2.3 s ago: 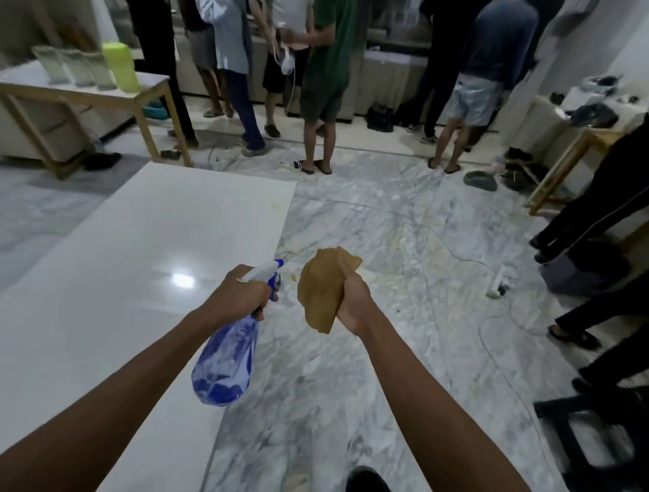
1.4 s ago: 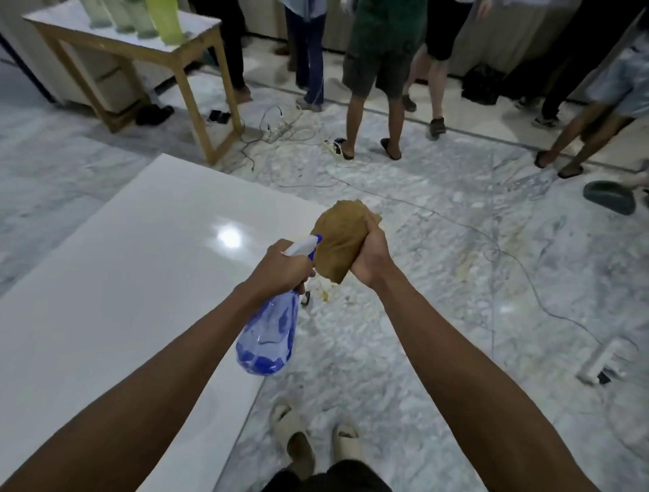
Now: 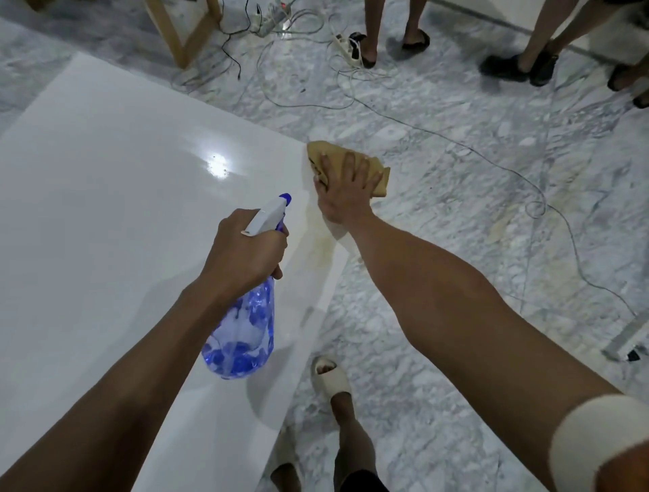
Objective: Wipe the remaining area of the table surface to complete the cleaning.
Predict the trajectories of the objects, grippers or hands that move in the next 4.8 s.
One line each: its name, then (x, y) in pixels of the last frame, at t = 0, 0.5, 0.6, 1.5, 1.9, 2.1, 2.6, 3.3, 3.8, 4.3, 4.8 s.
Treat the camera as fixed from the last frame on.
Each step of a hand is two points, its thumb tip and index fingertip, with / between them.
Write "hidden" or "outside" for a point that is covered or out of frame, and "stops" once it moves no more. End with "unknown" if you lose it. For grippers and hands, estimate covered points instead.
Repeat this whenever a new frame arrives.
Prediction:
blue spray bottle: (246, 304) (201, 387) (189, 402) outside outside outside outside outside hidden hidden hidden
mustard-brown cleaning cloth: (347, 169) (333, 204) (328, 216) (240, 402) outside outside outside outside outside hidden outside
left hand: (269, 242)/(277, 240) (231, 319)/(238, 315) (223, 334)/(227, 330) outside outside outside outside outside unknown
right hand: (318, 180)/(326, 156) (304, 213)/(314, 187) (298, 227)/(309, 200) (202, 422)/(217, 381) outside outside outside outside outside unknown

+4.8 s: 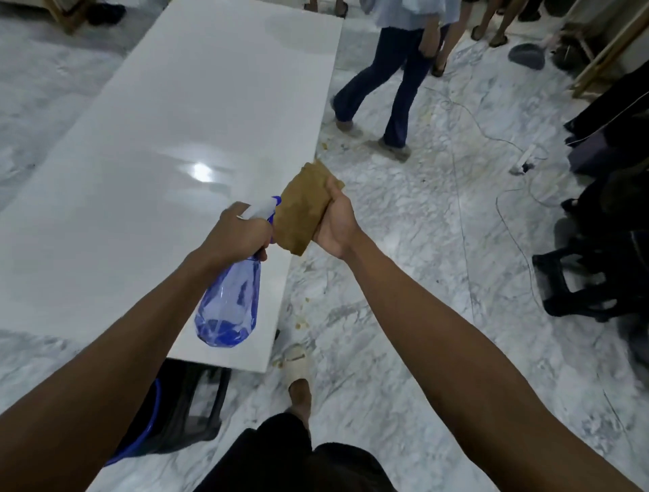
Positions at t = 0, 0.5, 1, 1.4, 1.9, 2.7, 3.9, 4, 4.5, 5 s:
blue spray bottle: (233, 287) (296, 162) (326, 79) (326, 24) (346, 5) (330, 9) (314, 70) (311, 75) (301, 122) (288, 167)
mustard-brown cleaning cloth: (304, 207) (337, 114) (348, 52) (350, 14) (360, 1) (334, 20) (324, 65) (322, 70) (314, 106) (302, 146)
left hand: (265, 233)/(267, 237) (317, 119)/(313, 131) (341, 46)/(336, 60) outside/(336, 10) outside outside (328, 45)/(320, 53) (323, 52)/(319, 59) (315, 92)/(304, 93) (297, 135)/(294, 138)
right hand: (330, 180)/(302, 189) (355, 86)/(332, 102) (359, 27)/(340, 44) outside/(345, 5) outside (323, 22)/(320, 25) (312, 71)/(306, 72) (310, 78)/(305, 77) (299, 115)/(296, 110) (287, 156)/(286, 149)

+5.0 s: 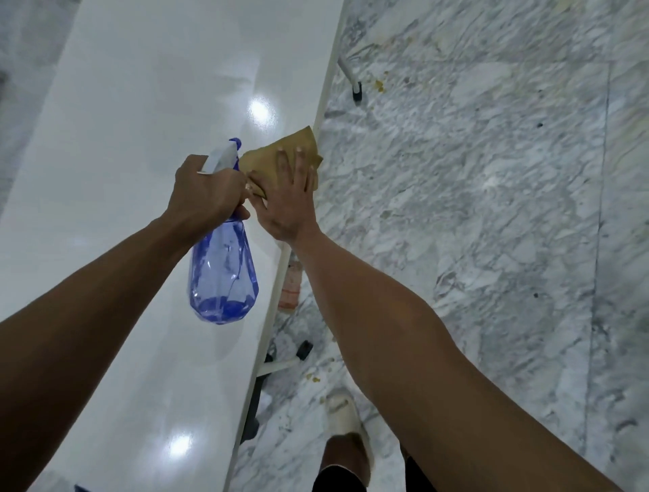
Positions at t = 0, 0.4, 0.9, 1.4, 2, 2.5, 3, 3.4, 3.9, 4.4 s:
blue spray bottle: (222, 251) (189, 356) (146, 489) outside outside outside outside outside outside outside
mustard-brown cleaning cloth: (281, 164) (260, 250) (235, 355) (209, 459) outside outside outside outside outside outside
left hand: (231, 188)/(236, 186) (198, 307)/(200, 281) (155, 447)/(165, 414) outside outside outside outside outside outside outside
right hand: (253, 192)/(256, 174) (229, 279)/(239, 251) (203, 389)/(207, 361) outside/(181, 463) outside outside outside outside outside outside

